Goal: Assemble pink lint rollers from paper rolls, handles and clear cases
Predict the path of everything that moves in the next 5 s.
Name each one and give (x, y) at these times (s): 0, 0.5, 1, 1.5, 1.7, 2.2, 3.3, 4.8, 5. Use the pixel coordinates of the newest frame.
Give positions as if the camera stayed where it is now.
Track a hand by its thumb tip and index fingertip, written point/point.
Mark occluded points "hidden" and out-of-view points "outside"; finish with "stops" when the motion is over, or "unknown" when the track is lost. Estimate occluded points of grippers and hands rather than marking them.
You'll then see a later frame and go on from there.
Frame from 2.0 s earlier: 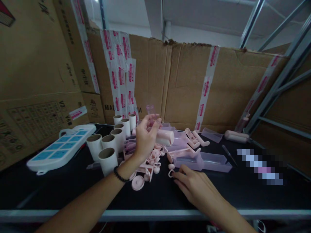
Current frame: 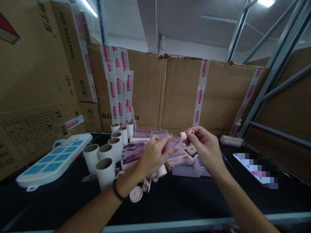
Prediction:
pink lint roller with clear handle: (160, 162) (158, 165) (155, 168) (151, 173) (151, 173) (154, 168) (176, 159) (175, 157) (185, 144)
pink heart-loop handle cap: (187, 135) (180, 137) (181, 140) (182, 144) (181, 144) (179, 138) (177, 121) (175, 120) (196, 110)
left hand: (178, 148)/(174, 144) (178, 148)/(170, 148) (178, 150)/(171, 151) (180, 153)/(173, 159) (180, 153)/(173, 159) (177, 148)/(169, 149) (178, 153)/(177, 153) (178, 150)/(177, 152) (174, 143)/(173, 141)
right hand: (186, 133)/(185, 137) (179, 135)/(179, 138) (179, 137)/(178, 140) (180, 141)/(178, 145) (179, 141)/(178, 145) (176, 135)/(177, 140) (178, 126)/(174, 124) (170, 136)/(170, 140) (188, 123)/(186, 128)

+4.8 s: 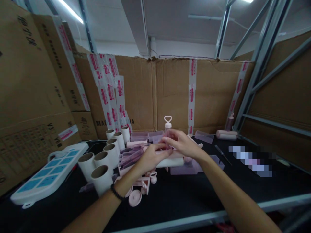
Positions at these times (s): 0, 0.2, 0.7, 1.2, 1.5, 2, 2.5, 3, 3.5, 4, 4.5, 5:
pink lint roller with clear handle: (170, 158) (180, 143) (189, 131) (176, 135) (185, 129) (170, 137) (169, 135) (162, 141) (165, 142) (167, 141) (171, 142) (171, 134)
pink heart-loop handle cap: (168, 122) (187, 109) (210, 106) (194, 119) (211, 119) (197, 121) (200, 121) (194, 124) (189, 116) (186, 120) (195, 116) (207, 112)
clear purple case: (185, 169) (185, 169) (183, 166) (164, 155) (161, 151) (156, 142) (155, 141) (158, 143) (163, 145) (165, 143) (171, 142) (169, 136)
left hand: (173, 150)/(173, 152) (169, 144)/(168, 142) (176, 172)/(173, 158) (159, 137)/(162, 138) (157, 136)/(156, 136) (162, 140)/(154, 129) (162, 139)/(153, 131) (163, 139)/(154, 131) (152, 130)/(160, 132) (153, 132)/(161, 134) (159, 134)/(159, 128) (164, 139)/(160, 126)
right hand: (163, 138)/(164, 141) (179, 123)/(179, 128) (202, 110)/(196, 115) (190, 116)/(184, 122) (203, 115)/(197, 120) (185, 125)/(184, 126) (187, 126)/(185, 126) (180, 128)/(178, 129) (173, 128)/(170, 131) (175, 126)/(171, 131) (171, 130)/(167, 137) (185, 127)/(189, 123)

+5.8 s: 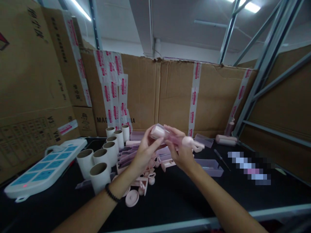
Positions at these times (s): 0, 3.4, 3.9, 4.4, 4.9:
pink lint roller with clear handle: (164, 134) (227, 143) stops
pink heart-loop handle cap: (192, 144) (234, 125) stops
clear purple case: (159, 133) (227, 145) stops
white paper roll: (101, 178) (94, 180) (158, 123) (162, 131) (163, 138)
left hand: (163, 138)/(157, 127) (150, 141)/(153, 139) (154, 135)/(154, 132) (160, 137)/(154, 128) (167, 145)/(162, 132)
right hand: (166, 143)/(165, 130) (98, 175)/(99, 172) (171, 123)/(171, 122) (172, 134)/(172, 134) (167, 140)/(167, 141)

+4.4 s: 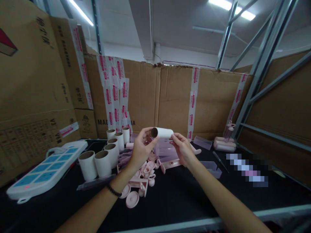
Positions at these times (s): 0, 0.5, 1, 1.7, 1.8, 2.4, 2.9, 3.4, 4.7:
white paper roll: (162, 133) (163, 139) (166, 134) (161, 143) (163, 141) (145, 133) (145, 134) (153, 135) (161, 143)
left hand: (160, 139)/(154, 130) (167, 147)/(162, 134) (162, 144)/(158, 133) (161, 147)/(163, 138) (164, 147)/(164, 138) (147, 129)/(147, 131) (146, 129)/(146, 131) (159, 139)/(155, 132) (167, 148)/(165, 137)
right hand: (172, 136)/(172, 136) (166, 141)/(167, 143) (176, 134)/(177, 132) (165, 151)/(166, 148) (166, 148)/(170, 142) (157, 164)/(153, 161) (153, 166)/(152, 164) (177, 134)/(176, 135) (174, 138)/(170, 134)

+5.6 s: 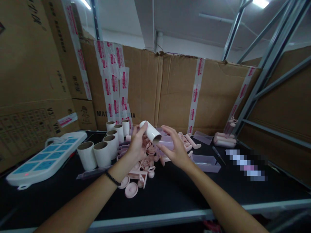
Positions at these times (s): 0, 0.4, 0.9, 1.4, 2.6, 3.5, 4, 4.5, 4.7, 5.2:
white paper roll: (151, 132) (140, 128) (139, 128) (137, 127) (155, 128) (156, 128) (159, 126) (160, 126) stops
round pink end cap: (143, 124) hidden hidden hidden hidden hidden hidden hidden (148, 128) (149, 128)
round pink end cap: hidden hidden hidden (160, 135) (174, 129) (171, 128) (173, 124) (174, 124) stops
left hand: (148, 123)/(145, 126) (134, 119)/(134, 124) (132, 119)/(133, 125) (131, 118)/(130, 123) (146, 125)/(152, 128) (145, 123)/(152, 130) (154, 128)/(149, 126) (156, 129)/(151, 123) (159, 131)/(153, 123) (161, 134)/(156, 122)
right hand: (160, 144)/(161, 129) (153, 151)/(153, 151) (150, 150)/(149, 148) (160, 139)/(162, 140) (177, 125)/(174, 124) (173, 126)/(172, 125) (177, 125)/(174, 121) (174, 127)/(174, 120) (174, 126)/(172, 119) (174, 129)/(173, 120)

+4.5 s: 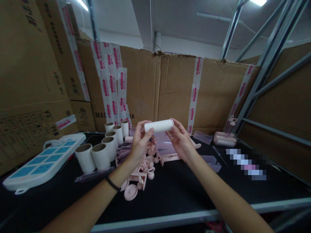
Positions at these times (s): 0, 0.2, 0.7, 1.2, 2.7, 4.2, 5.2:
white paper roll: (159, 126) (159, 126) (161, 127) (154, 127) (142, 131) (155, 138) (158, 139)
round pink end cap: hidden (146, 129) (148, 129) (147, 120) (143, 143) (155, 152) hidden
round pink end cap: (173, 124) (173, 123) (175, 124) hidden (142, 119) hidden hidden
pink roller bracket: (184, 142) (184, 142) (184, 142) (184, 142) (181, 138) (167, 132) (169, 133)
left hand: (155, 130)/(150, 124) (157, 132)/(151, 124) (159, 135)/(154, 123) (159, 134)/(145, 114) (141, 126)/(145, 124) (158, 131)/(155, 124) (159, 131)/(149, 129)
right hand: (173, 127)/(172, 120) (173, 127)/(171, 119) (173, 129)/(172, 121) (165, 132)/(160, 128) (181, 142)/(182, 140) (169, 130)/(168, 133) (167, 129)/(164, 138)

